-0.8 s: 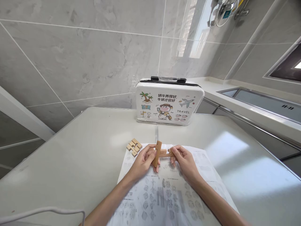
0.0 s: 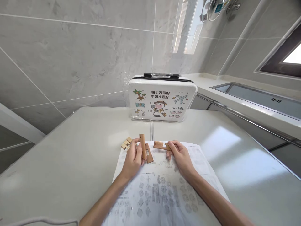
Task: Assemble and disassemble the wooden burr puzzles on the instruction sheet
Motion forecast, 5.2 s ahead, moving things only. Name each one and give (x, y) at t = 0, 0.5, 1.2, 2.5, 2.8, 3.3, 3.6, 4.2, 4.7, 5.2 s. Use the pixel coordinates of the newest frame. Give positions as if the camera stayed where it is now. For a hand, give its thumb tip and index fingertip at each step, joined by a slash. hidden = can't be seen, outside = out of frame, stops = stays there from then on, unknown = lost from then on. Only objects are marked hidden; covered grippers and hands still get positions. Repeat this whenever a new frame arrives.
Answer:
flat brown wooden piece with closed slot: (142, 146) (140, 148) (141, 150) (134, 152) stops
flat brown wooden piece with side notch: (163, 146) (159, 149) (157, 151) (145, 157) stops
left hand: (144, 143)/(145, 145) (144, 149)/(140, 138) (142, 150)/(141, 143) (120, 139)/(122, 137) stops
right hand: (169, 141)/(168, 148) (164, 145)/(164, 149) (162, 151)/(162, 152) (161, 155)/(158, 157) stops

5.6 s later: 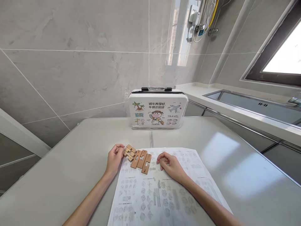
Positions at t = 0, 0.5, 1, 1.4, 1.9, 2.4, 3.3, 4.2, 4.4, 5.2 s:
light wooden notched bar marked 2: (132, 149) (132, 149) hidden hidden hidden (133, 148) (165, 153) (169, 157) (169, 163) (164, 152)
light wooden notched bar: (130, 153) (130, 153) (130, 153) (129, 152) (129, 152) (131, 151) (161, 154) (154, 149) (157, 153) (152, 145)
light wooden notched bar: (128, 156) (128, 156) (128, 157) (127, 156) (127, 156) (128, 155) (158, 153) (151, 155) stops
left hand: (124, 149)/(123, 148) (124, 148)/(124, 149) (135, 151)/(136, 147) (135, 151)/(136, 149) (134, 151)/(134, 148) (137, 152)/(133, 143) (165, 163)/(160, 148) (158, 151)/(160, 151) (162, 154)/(162, 161) (153, 145)/(157, 150)
right hand: (162, 162)/(158, 162) (161, 162)/(157, 164) (160, 162)/(157, 164) (160, 161)/(157, 164) (159, 162)/(157, 164) (158, 159)/(157, 162) (164, 148)/(157, 152) (167, 149)/(168, 162) (166, 152)/(166, 167) (166, 149)/(163, 158)

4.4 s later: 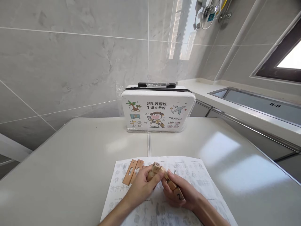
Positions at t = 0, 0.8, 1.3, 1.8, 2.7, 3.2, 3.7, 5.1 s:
light wooden notched bar marked 2: (172, 185) (166, 168) (167, 168) (171, 177) (171, 206) (179, 171) (177, 169) (175, 188)
light wooden notched bar: (156, 168) (150, 158) (153, 162) (149, 166) (158, 182) (168, 164) (169, 165) (164, 169)
light wooden notched bar: (151, 175) (151, 173) (151, 171) (145, 173) (153, 185) (156, 185) (151, 164) (160, 175)
left hand: (163, 172)/(162, 179) (151, 160)/(156, 164) (154, 165)/(158, 161) (159, 169)/(158, 164) (170, 196)/(160, 197) (163, 176)/(159, 181) (150, 161)/(158, 166) (154, 177)/(161, 161)
right hand: (168, 169)/(167, 189) (168, 164)/(164, 176) (170, 164)/(168, 180) (168, 165)/(172, 184) (160, 185)/(154, 178) (174, 159)/(169, 165) (174, 158)/(170, 166) (166, 164)/(169, 181)

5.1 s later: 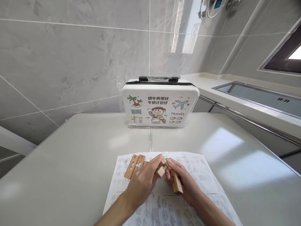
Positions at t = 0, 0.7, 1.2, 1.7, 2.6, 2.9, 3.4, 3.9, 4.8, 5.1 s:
light wooden notched bar marked 2: (176, 182) (180, 181) (177, 184) (175, 184) (176, 183) (175, 176) (164, 158) (164, 158) (167, 160) (167, 160)
light wooden notched bar: (165, 163) (165, 166) (161, 167) (160, 167) (161, 166) (160, 162) (150, 153) (150, 153) (151, 154) (153, 155)
light wooden notched bar: (161, 169) (162, 172) (162, 163) (162, 165) (165, 171) (162, 167) (153, 156) (153, 156) (154, 157) (156, 159)
left hand: (155, 171)/(162, 156) (163, 177)/(166, 159) (166, 174)/(161, 152) (169, 178)/(162, 155) (172, 185)/(164, 159) (169, 178)/(161, 156) (159, 161)/(150, 148) (160, 161)/(150, 148) (160, 163)/(151, 149) (163, 166)/(154, 150)
right hand: (167, 159)/(170, 175) (166, 160)/(173, 179) (167, 160)/(170, 171) (167, 160)/(170, 169) (167, 159)/(171, 171) (169, 157)/(170, 169) (170, 157)/(165, 154) (170, 156)/(165, 158) (169, 159)/(163, 160) (169, 159)/(164, 160)

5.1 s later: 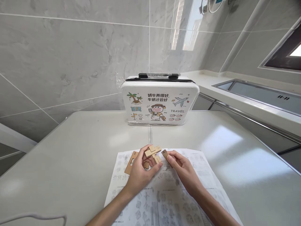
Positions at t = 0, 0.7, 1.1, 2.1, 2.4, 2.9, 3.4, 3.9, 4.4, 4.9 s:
light wooden notched bar marked 2: (166, 156) (165, 156) (163, 159) (162, 164) (163, 163) (176, 147) (189, 148) stops
light wooden notched bar: (152, 151) (155, 154) (156, 157) (158, 164) (158, 163) (177, 144) (190, 147) stops
light wooden notched bar: (155, 155) (158, 159) (161, 163) (161, 165) (161, 164) (175, 143) (189, 144) stops
left hand: (162, 162)/(153, 146) (164, 166)/(155, 148) (168, 173)/(161, 151) (165, 178)/(165, 153) (165, 175)/(163, 151) (158, 159)/(158, 151) (159, 160)/(160, 155) (159, 160)/(161, 155) (153, 154)/(156, 154) (139, 142)/(141, 144)
right hand: (168, 155)/(163, 157) (167, 159)/(164, 155) (167, 161)/(162, 155) (167, 158)/(172, 172) (167, 157)/(171, 171) (177, 147)/(176, 153) (188, 146)/(187, 149) (191, 145)/(190, 148) (180, 147)/(181, 152) (170, 153)/(174, 161)

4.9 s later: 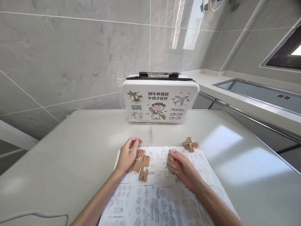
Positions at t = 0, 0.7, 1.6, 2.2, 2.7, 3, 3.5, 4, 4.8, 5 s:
flat brown wooden piece with closed slot: (133, 163) (138, 165) (135, 158) (146, 163) (150, 168) (150, 170) (148, 170) (145, 170) (147, 176) (142, 168)
flat brown wooden piece with side notch: (144, 168) (151, 170) (156, 162) (163, 165) (160, 170) (159, 173) (156, 175) (153, 173) (151, 174) (148, 169)
left hand: (139, 140)/(141, 142) (144, 145)/(146, 145) (138, 170)/(139, 146) (152, 179)/(146, 150) (155, 188)/(148, 152) (155, 192)/(149, 153) (155, 193)/(151, 155) (154, 195)/(151, 155) (156, 203)/(156, 163) (153, 192)/(150, 158)
right hand: (170, 151)/(174, 159) (155, 178)/(155, 162) (157, 174)/(158, 153) (165, 159)/(162, 153) (161, 163)/(161, 173) (159, 166)/(160, 178) (158, 168)/(157, 179) (157, 168)/(156, 180) (155, 170)/(153, 181) (156, 168)/(157, 179)

